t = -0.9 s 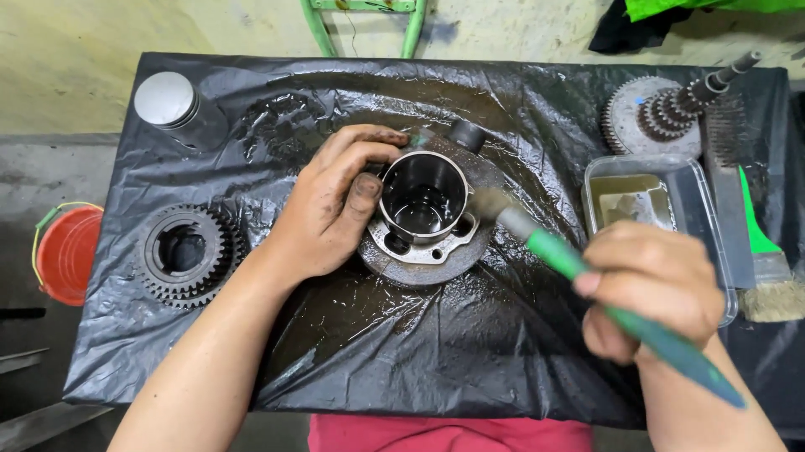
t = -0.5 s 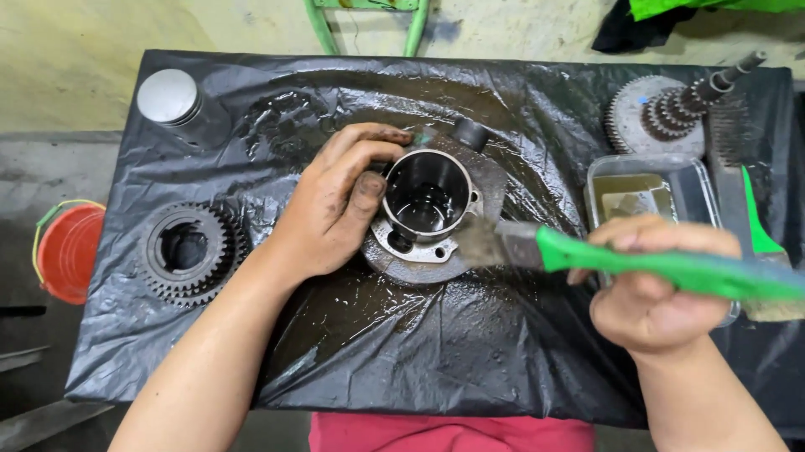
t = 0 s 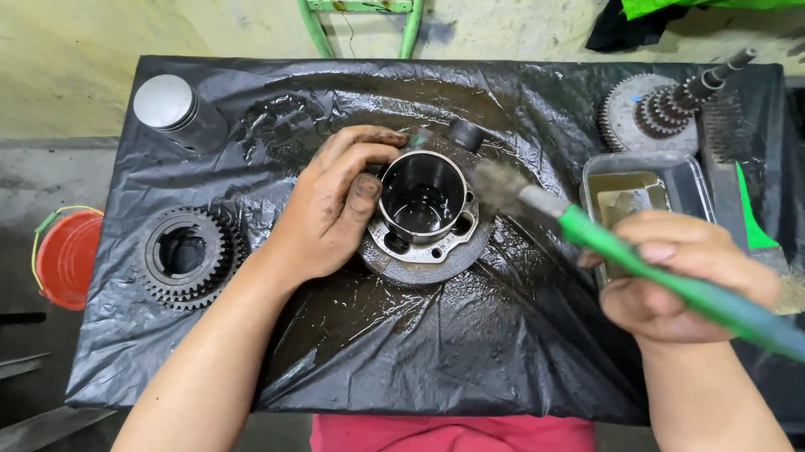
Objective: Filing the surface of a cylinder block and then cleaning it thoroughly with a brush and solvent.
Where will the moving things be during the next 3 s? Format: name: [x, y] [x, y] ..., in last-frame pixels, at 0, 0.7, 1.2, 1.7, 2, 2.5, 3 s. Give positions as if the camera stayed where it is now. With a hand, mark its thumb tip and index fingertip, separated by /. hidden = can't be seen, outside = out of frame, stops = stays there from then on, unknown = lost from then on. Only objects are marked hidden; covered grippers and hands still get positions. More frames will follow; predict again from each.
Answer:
paintbrush with long green and blue handle: [644, 265] [600, 315] [637, 268] [632, 276] [638, 264] [613, 310] [632, 270]
right hand: [645, 300]/[645, 260] [604, 347]/[597, 304] [649, 288]/[650, 251] [644, 295]/[637, 257] [642, 286]/[643, 256] [620, 333]/[611, 294] [636, 298]/[626, 253]

